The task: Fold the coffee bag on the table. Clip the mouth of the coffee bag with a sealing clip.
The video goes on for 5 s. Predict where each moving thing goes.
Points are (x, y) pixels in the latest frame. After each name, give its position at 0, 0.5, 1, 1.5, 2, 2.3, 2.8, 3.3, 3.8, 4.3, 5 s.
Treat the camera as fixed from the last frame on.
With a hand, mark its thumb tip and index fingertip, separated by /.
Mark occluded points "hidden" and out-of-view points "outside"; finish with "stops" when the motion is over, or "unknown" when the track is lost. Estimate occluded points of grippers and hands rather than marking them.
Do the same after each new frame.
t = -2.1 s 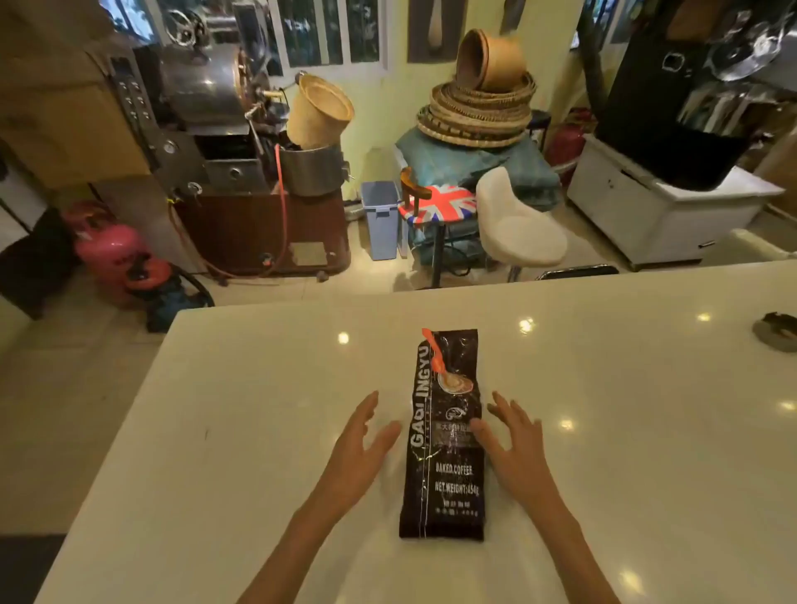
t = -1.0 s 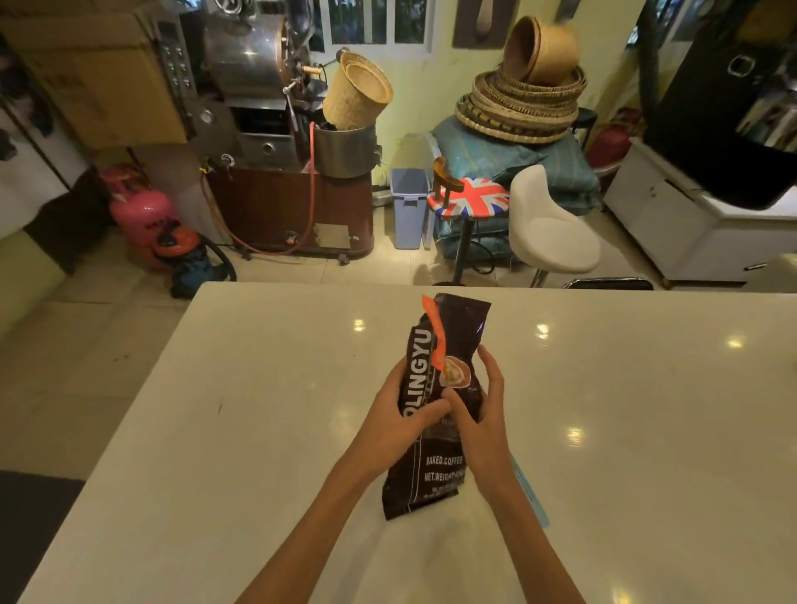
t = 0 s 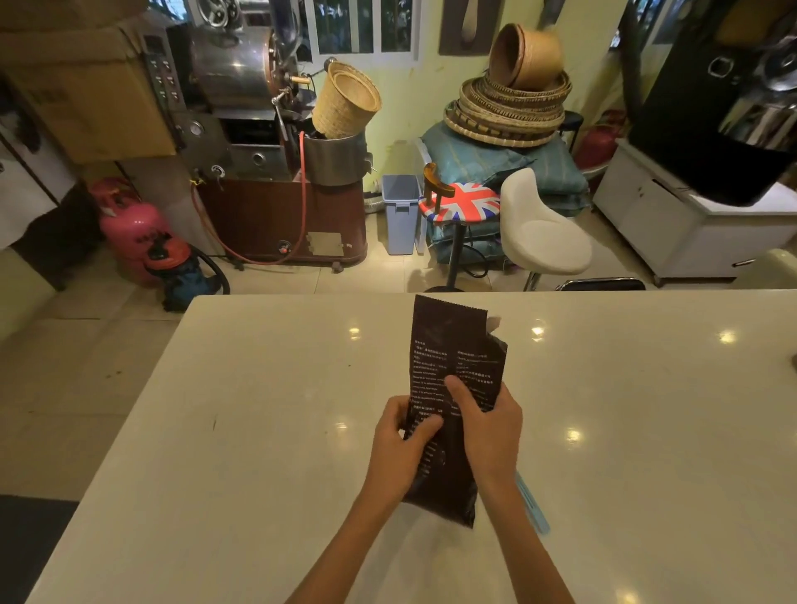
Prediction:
dark brown coffee bag: (450, 411) (429, 424) (424, 456) (442, 416) (421, 409) (445, 411) (421, 435) (423, 450) (422, 456) (415, 463) (416, 470)
light blue sealing clip: (526, 494) (526, 494) (526, 494) (526, 494) (526, 494) (526, 494) (526, 494) (526, 494) (526, 494) (513, 444) (447, 441)
left hand: (439, 415)/(431, 401) (411, 379)/(429, 402) (467, 474)/(460, 473) (424, 403)/(441, 421) (380, 346)/(399, 382) (442, 410)/(437, 366) (403, 392)/(407, 377) (391, 396)/(399, 399) (389, 398)/(390, 403) (391, 411)/(408, 414) (410, 406)/(420, 424)
right hand: (449, 379)/(458, 370) (437, 386)/(431, 389) (417, 387)/(429, 364) (485, 327)/(457, 350) (448, 353)/(450, 341) (479, 359)/(474, 348) (448, 397)/(447, 382) (428, 388)/(435, 393) (459, 406)/(430, 422) (501, 440)/(493, 430) (426, 450)/(431, 430)

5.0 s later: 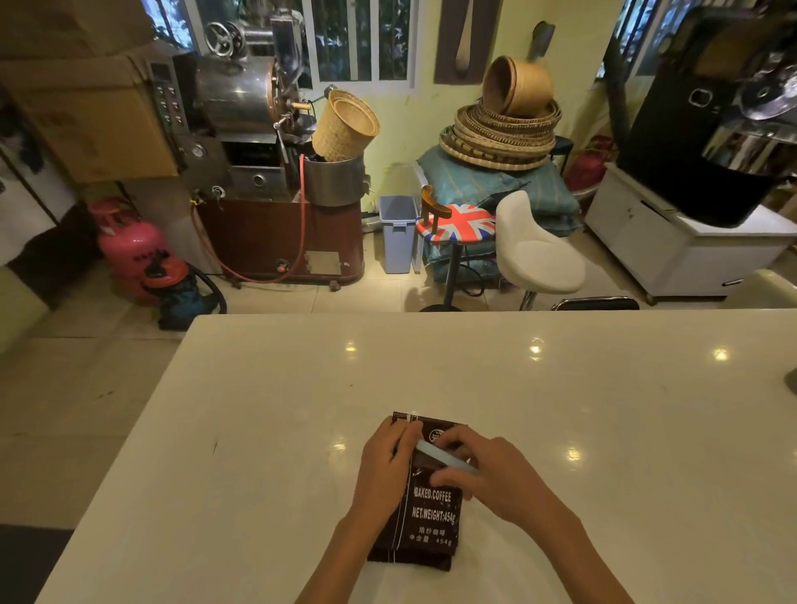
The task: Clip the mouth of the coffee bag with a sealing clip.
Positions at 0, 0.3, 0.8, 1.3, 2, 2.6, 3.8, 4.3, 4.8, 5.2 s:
dark brown coffee bag: (421, 492) (420, 490) (416, 487) (401, 485) (396, 475) (416, 479) (419, 472) stops
light blue sealing clip: (456, 462) (454, 439) (456, 438) (445, 437) (489, 421) (406, 423) (413, 416) (415, 417) stops
left hand: (414, 427)/(425, 445) (406, 421)/(420, 444) (399, 417)/(410, 445) (378, 421)/(395, 438) (381, 439)/(356, 405) (403, 444)/(367, 400) (390, 413)/(389, 413) (390, 413)/(391, 417) (388, 415)/(389, 418) (397, 414)/(394, 415)
right hand: (432, 471)/(436, 451) (458, 449)/(453, 429) (461, 446)/(452, 428) (473, 456)/(464, 448) (528, 431)/(517, 423) (445, 421)/(445, 395) (432, 417)/(438, 410) (423, 420)/(431, 420) (424, 419)/(433, 418) (428, 416)/(436, 416)

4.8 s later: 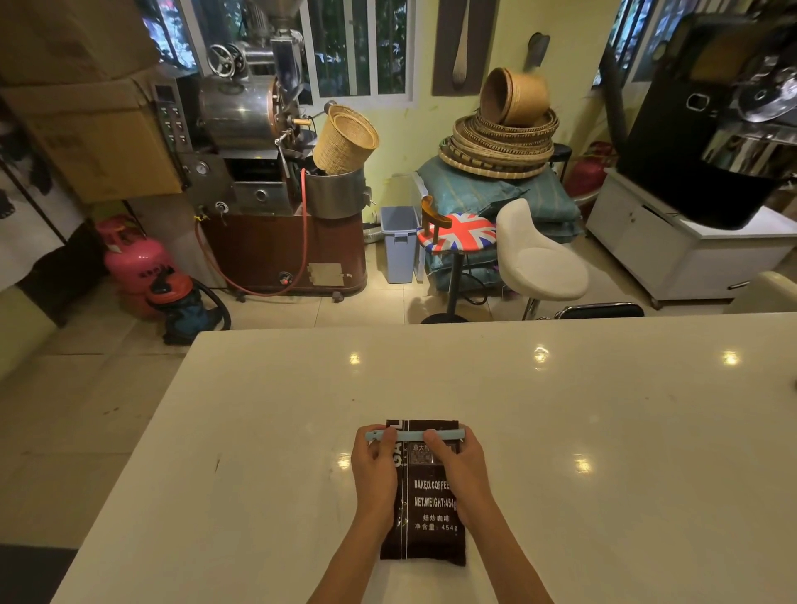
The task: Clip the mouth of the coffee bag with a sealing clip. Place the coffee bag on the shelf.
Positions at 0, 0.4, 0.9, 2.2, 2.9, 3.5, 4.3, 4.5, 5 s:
dark brown coffee bag: (423, 492) (425, 491) (419, 466) (411, 451) (380, 460) outside hidden hidden hidden
light blue sealing clip: (415, 436) (419, 435) (403, 409) (393, 393) (363, 402) (600, 524) hidden hidden hidden
left hand: (390, 430)/(391, 433) (399, 429)/(396, 430) (399, 423)/(394, 417) (388, 439)/(390, 428) (364, 440)/(363, 436) (542, 558)/(555, 559) unknown
right hand: (426, 434)/(436, 432) (430, 431)/(439, 430) (428, 406)/(428, 409) (418, 419)/(416, 420) (380, 442)/(388, 424) outside unknown

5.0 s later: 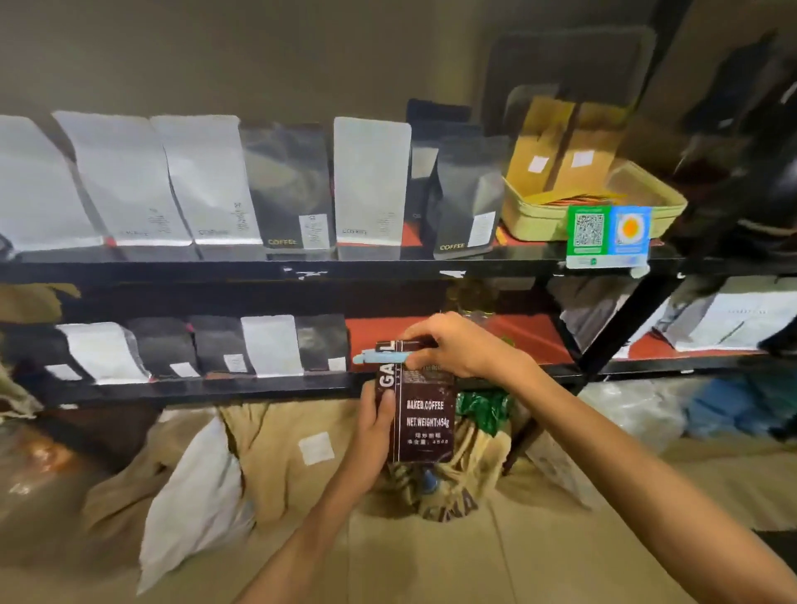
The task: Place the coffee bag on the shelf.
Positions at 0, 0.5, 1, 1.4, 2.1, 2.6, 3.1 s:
dark brown coffee bag: (417, 402) (375, 332) (367, 338) (374, 343) stops
light blue sealing clip: (398, 357) (369, 314) (362, 322) stops
left hand: (392, 396)/(395, 384) (320, 331)/(317, 292) (330, 329)/(328, 314) (332, 332)/(332, 319) (334, 335)/(336, 318) (335, 334)/(336, 316) (334, 333)/(333, 322)
right hand: (407, 363)/(396, 343) (377, 317)/(367, 304) (370, 323)/(361, 308) (374, 325)/(366, 313) (371, 329)/(361, 312) (371, 324)/(376, 296) (385, 342)/(397, 330)

